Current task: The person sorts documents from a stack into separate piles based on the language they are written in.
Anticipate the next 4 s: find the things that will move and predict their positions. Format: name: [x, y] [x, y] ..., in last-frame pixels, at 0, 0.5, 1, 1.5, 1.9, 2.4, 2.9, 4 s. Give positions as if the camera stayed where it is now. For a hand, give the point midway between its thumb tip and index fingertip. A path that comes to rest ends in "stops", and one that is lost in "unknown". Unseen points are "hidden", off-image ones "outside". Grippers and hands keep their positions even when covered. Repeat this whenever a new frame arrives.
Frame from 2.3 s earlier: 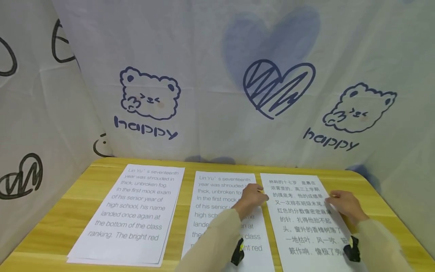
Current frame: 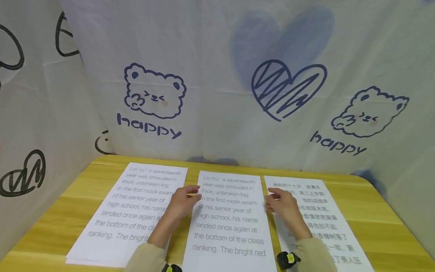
white sheet with English text: [230, 214] [230, 214] [230, 215] [230, 214] [230, 214] [231, 214] [236, 210] [214, 209]
left hand: [200, 189] [197, 201] [199, 198] [199, 197] [200, 195] [199, 193] [200, 192] [180, 188]
right hand: [262, 191] [261, 198] [259, 200] [259, 199] [259, 198] [260, 196] [266, 192] [249, 189]

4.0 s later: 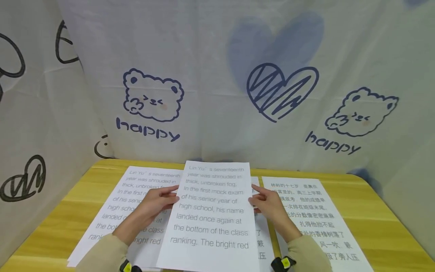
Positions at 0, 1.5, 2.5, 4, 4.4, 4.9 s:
white sheet with English text: [213, 209] [161, 209] [138, 207] [140, 211] stops
left hand: [179, 189] [133, 187] unknown
right hand: [248, 189] [200, 188] [179, 187] [178, 191] [179, 190] [185, 189]

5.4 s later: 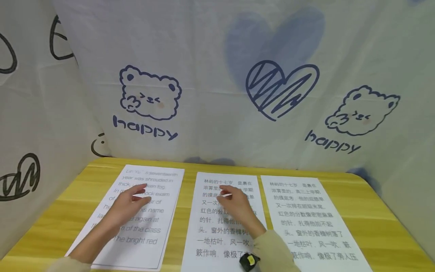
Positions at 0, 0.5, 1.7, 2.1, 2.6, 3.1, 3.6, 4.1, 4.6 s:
left hand: [152, 188] [195, 188] [193, 196] [194, 197] [196, 196] [198, 198] [197, 195] [196, 193] [195, 192]
right hand: [217, 189] [245, 189] [257, 197] [256, 197] [254, 198] [254, 198] [253, 200] [256, 195] [257, 190]

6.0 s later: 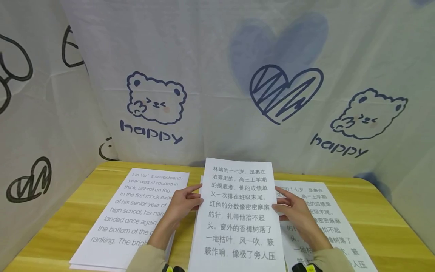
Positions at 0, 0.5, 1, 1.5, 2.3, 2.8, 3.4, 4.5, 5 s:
white sheet with Chinese text: [239, 209] [239, 211] [251, 213] [283, 209] [312, 217] [316, 221] stops
left hand: [202, 190] [202, 193] [213, 193] [240, 188] [268, 199] [272, 201] [274, 200] [268, 200] [243, 190]
right hand: [270, 192] [270, 198] [282, 196] [307, 192] [332, 197] unknown

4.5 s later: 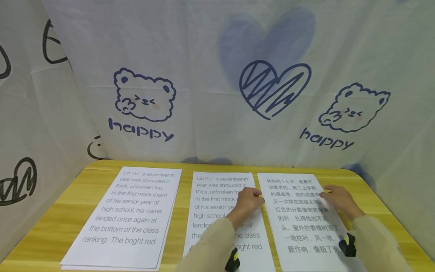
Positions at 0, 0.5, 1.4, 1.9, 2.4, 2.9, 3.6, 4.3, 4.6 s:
white sheet with English text: [224, 214] [224, 214] [224, 214] [224, 214] [224, 214] [224, 214] [227, 212] [228, 207] [229, 205]
left hand: [259, 193] [235, 185] [201, 184] [191, 187] [189, 194] [192, 196] [196, 193] [194, 190] [194, 188]
right hand: [317, 187] [293, 183] [257, 185] [257, 190] [256, 195] [253, 197] [256, 194] [259, 190] [261, 187]

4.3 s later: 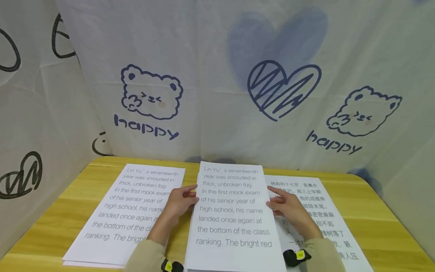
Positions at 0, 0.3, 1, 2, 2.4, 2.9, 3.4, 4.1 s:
white sheet with English text: [232, 209] [233, 207] [230, 206] [217, 208] [200, 205] [174, 204] [150, 201] [138, 207]
left hand: [198, 190] [198, 188] [194, 185] [181, 184] [165, 182] [142, 183] [123, 181] [111, 185]
right hand: [263, 192] [265, 189] [264, 188] [253, 191] [236, 188] [212, 188] [193, 186] [180, 190]

